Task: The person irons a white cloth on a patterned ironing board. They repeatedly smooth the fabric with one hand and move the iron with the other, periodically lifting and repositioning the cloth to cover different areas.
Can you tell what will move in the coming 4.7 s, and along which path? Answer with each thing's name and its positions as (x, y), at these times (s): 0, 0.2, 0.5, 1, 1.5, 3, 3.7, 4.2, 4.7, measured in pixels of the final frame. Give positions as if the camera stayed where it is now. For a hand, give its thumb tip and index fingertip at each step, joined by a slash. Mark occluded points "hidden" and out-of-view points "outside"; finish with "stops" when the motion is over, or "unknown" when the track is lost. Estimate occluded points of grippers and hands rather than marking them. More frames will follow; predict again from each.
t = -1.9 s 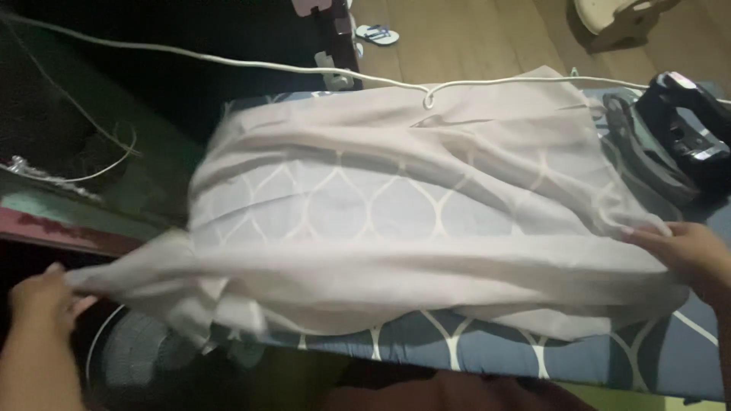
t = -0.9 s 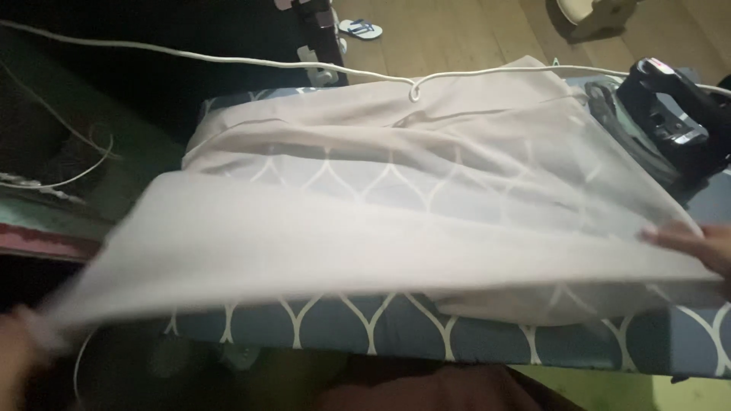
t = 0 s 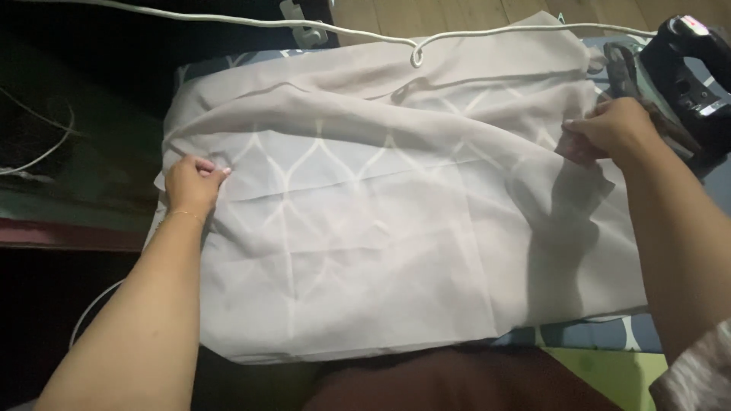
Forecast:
sheer white cloth: (394, 205) (400, 205) (403, 199) (387, 194) (394, 201) (381, 219) (356, 224) (359, 233) (364, 227)
black corded iron: (680, 91) (680, 91) (680, 91) (680, 91) (680, 91) (570, 110) (423, 181) (349, 197) (288, 190)
left hand: (232, 171)/(214, 169) (223, 172)/(223, 179) (186, 118)/(185, 123) (250, 203)/(218, 194) (215, 223)/(211, 233) (296, 211)/(285, 186) (203, 225)/(176, 230) (183, 229)/(183, 229) (185, 226)/(186, 225)
right hand: (568, 126)/(580, 130) (603, 114)/(600, 112) (609, 91)/(613, 83) (635, 174)/(655, 165) (639, 202)/(643, 214) (542, 106)/(556, 91) (411, 193)/(425, 166) (336, 210)/(356, 178) (277, 207)/(293, 175)

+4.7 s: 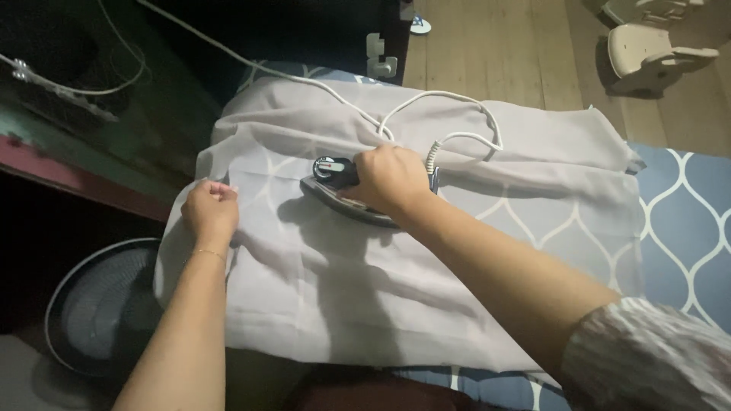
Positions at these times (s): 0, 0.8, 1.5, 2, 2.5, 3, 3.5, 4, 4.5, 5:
sheer white cloth: (383, 240) (395, 227) (395, 227) (395, 227) (395, 227) (395, 227) (395, 227) (395, 227) (395, 227) (390, 243)
black corded iron: (365, 187) (570, 222) (455, 205) (384, 183) (553, 217) (626, 237) (603, 228) (557, 217) (492, 205) (407, 199)
left hand: (228, 195)/(229, 195) (334, 182)/(331, 158) (307, 184)/(301, 156) (299, 185)/(300, 157) (323, 186)/(310, 155) (367, 197)/(359, 164) (367, 198)/(358, 167) (367, 197)/(356, 166) (357, 192)/(350, 165) (237, 177)/(205, 165)
right hand: (346, 200)/(365, 175) (556, 228)/(579, 206) (441, 217)/(462, 193) (368, 192)/(389, 168) (529, 221)/(563, 209) (614, 243)/(637, 224) (590, 235)/(613, 219) (549, 221)/(569, 204) (479, 213)/(499, 193) (394, 213)/(410, 185)

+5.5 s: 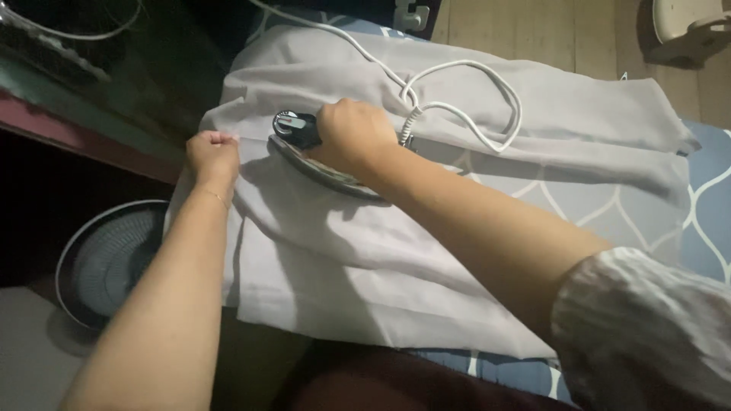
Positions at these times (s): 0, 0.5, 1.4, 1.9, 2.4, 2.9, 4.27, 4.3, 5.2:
sheer white cloth: (400, 223) (411, 228) (414, 217) (424, 209) (422, 168) (420, 207) (446, 197) stops
black corded iron: (329, 154) (405, 178) (345, 163) (362, 140) (389, 216) (374, 140) (627, 226) (631, 222) (595, 196)
left hand: (237, 143)/(236, 141) (237, 138)/(234, 138) (235, 138)/(232, 134) (241, 137)/(237, 139) (244, 145)/(241, 142) (241, 139)/(237, 137) (387, 157)/(382, 135) (390, 157)/(384, 134) (397, 157)/(392, 135)
right hand: (310, 158)/(336, 134) (384, 181)/(417, 166) (326, 169)/(352, 148) (345, 144)/(378, 119) (377, 226)/(398, 206) (361, 141)/(389, 121) (608, 233)/(637, 219) (610, 228)/(646, 220) (575, 200)/(605, 185)

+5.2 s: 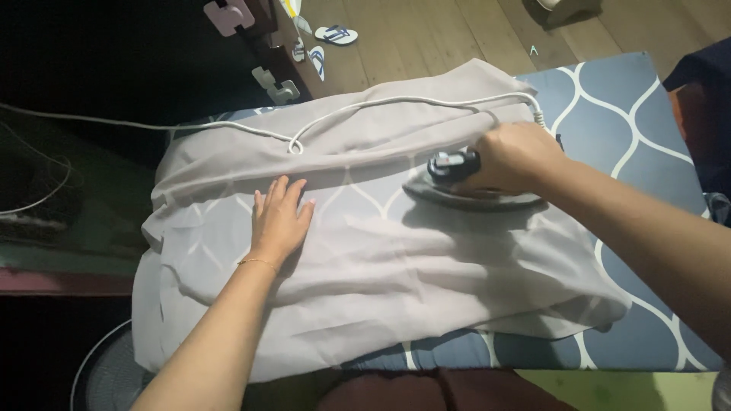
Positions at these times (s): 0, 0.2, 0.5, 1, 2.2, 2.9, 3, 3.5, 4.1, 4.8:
sheer white cloth: (365, 223) (365, 223) (365, 223) (357, 249) (362, 253) (367, 251) (355, 250) (362, 252) (368, 227) (375, 216)
black corded iron: (477, 179) (466, 177) (436, 185) (351, 208) (302, 225) (277, 229) (243, 231) (249, 223) (469, 191) (524, 217)
left hand: (311, 201)/(304, 182) (302, 204)/(294, 183) (270, 209)/(264, 190) (199, 225)/(184, 211) (188, 230)/(186, 230) (184, 236)/(185, 232) (182, 236)/(183, 233) (186, 235)/(186, 231) (251, 214)/(254, 203) (267, 215)/(263, 199)
right hand: (461, 189)/(484, 166) (452, 186)/(475, 164) (428, 192)/(447, 175) (350, 221)/(366, 196) (304, 234)/(327, 207) (277, 241)/(301, 217) (242, 242)/(261, 216) (245, 231)/(268, 204) (457, 195)/(498, 180) (504, 220)/(553, 217)

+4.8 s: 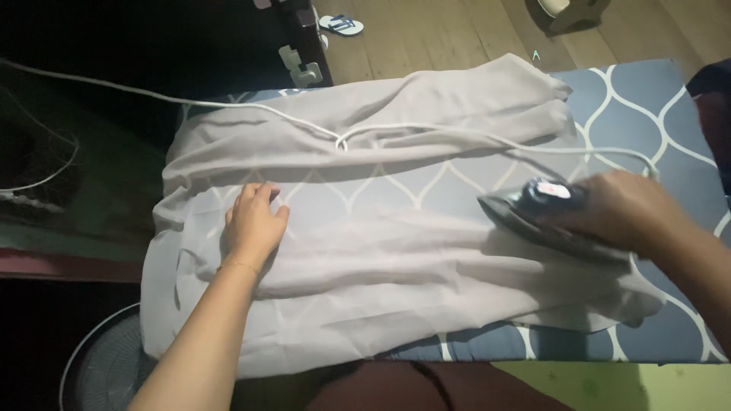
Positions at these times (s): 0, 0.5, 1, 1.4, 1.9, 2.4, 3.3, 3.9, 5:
sheer white cloth: (383, 217) (383, 217) (383, 217) (383, 217) (392, 217) (399, 213) (375, 180) (362, 183) (389, 178)
black corded iron: (560, 219) (629, 171) (645, 122) (666, 103) stops
left hand: (282, 209)/(278, 192) (292, 197)/(288, 178) (323, 179)/(318, 162) (269, 203)/(261, 188) (223, 236)/(217, 244) (176, 220)/(175, 228) (212, 179)/(197, 174) (251, 269)/(247, 269) (39, 252)/(50, 245)
right hand: (534, 221)/(582, 219) (596, 162)/(648, 164) (604, 103)/(666, 96) (611, 163)/(628, 159) (588, 188)/(596, 194) (626, 150)/(625, 157) (587, 127)/(597, 119) (539, 208)/(553, 206) (623, 177)/(611, 164)

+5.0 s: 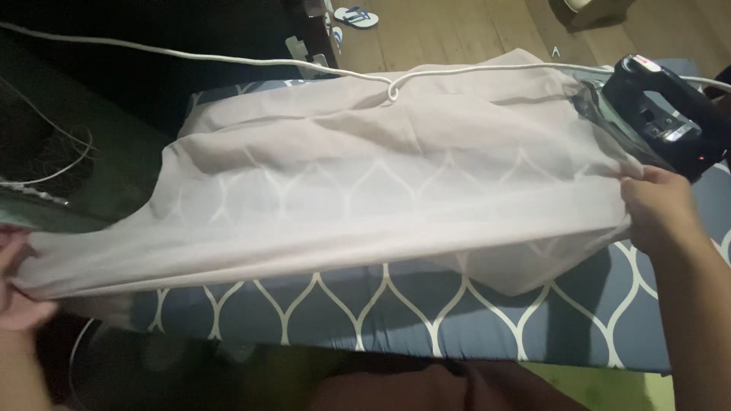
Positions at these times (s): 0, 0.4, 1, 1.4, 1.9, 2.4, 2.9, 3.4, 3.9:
sheer white cloth: (383, 183) (396, 190) (390, 203) (394, 205) (385, 196) (378, 192) (386, 198) (383, 198) (380, 219)
left hand: (42, 246)/(53, 239) outside/(10, 277) (209, 189)/(189, 163) (213, 166)/(216, 157) (208, 84)/(202, 69) (201, 224)/(168, 235) (198, 249)/(194, 253) (166, 263)/(151, 267) (281, 219)/(270, 199)
right hand: (623, 190)/(611, 176) (651, 199)/(645, 205) (560, 156)/(567, 163) (566, 153)/(561, 159) (588, 99)/(584, 88) (594, 175)/(597, 169) (604, 200)/(604, 216) (615, 242)/(628, 257) (628, 145)/(636, 131)

